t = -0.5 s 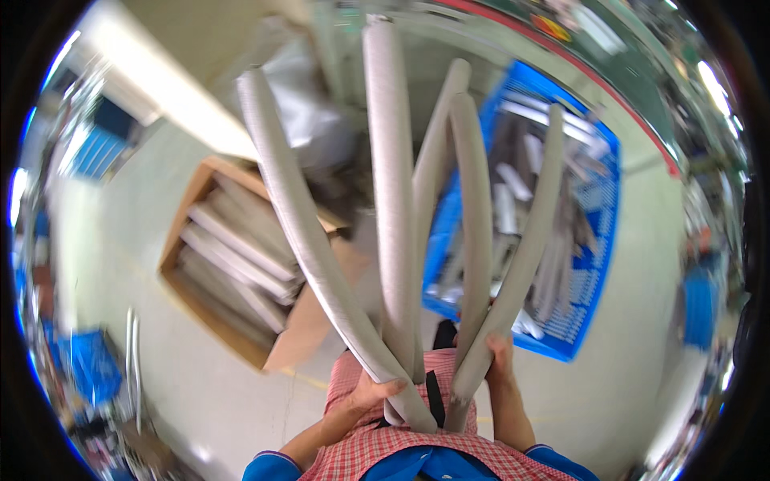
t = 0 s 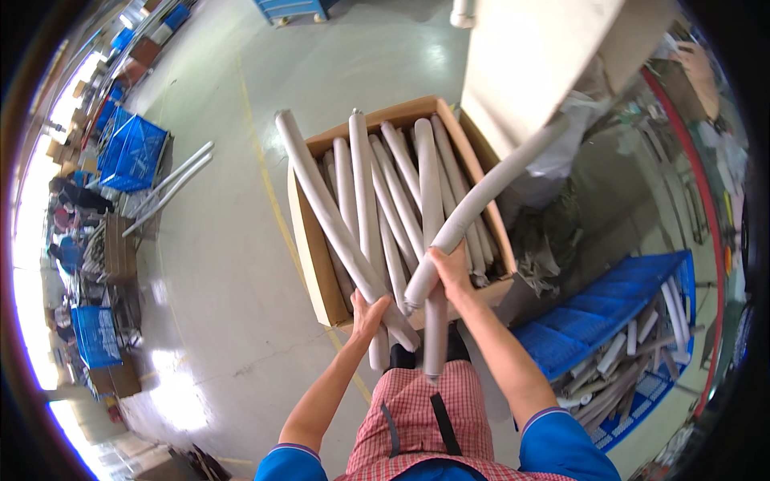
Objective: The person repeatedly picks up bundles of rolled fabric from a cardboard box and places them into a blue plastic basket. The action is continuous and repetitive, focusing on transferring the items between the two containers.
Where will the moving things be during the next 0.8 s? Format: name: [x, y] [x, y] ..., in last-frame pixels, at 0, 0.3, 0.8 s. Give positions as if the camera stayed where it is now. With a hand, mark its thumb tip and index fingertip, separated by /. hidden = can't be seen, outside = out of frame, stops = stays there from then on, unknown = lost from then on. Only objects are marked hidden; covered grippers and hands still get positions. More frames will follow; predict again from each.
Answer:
bundle of gray fabric rolls: [449, 228] [410, 248] [404, 204]
left hand: [386, 299]/[373, 288] [374, 289]/[353, 289] [377, 303]/[360, 302]
right hand: [430, 250]/[447, 232] [394, 301]/[405, 282] [406, 239]/[413, 227]

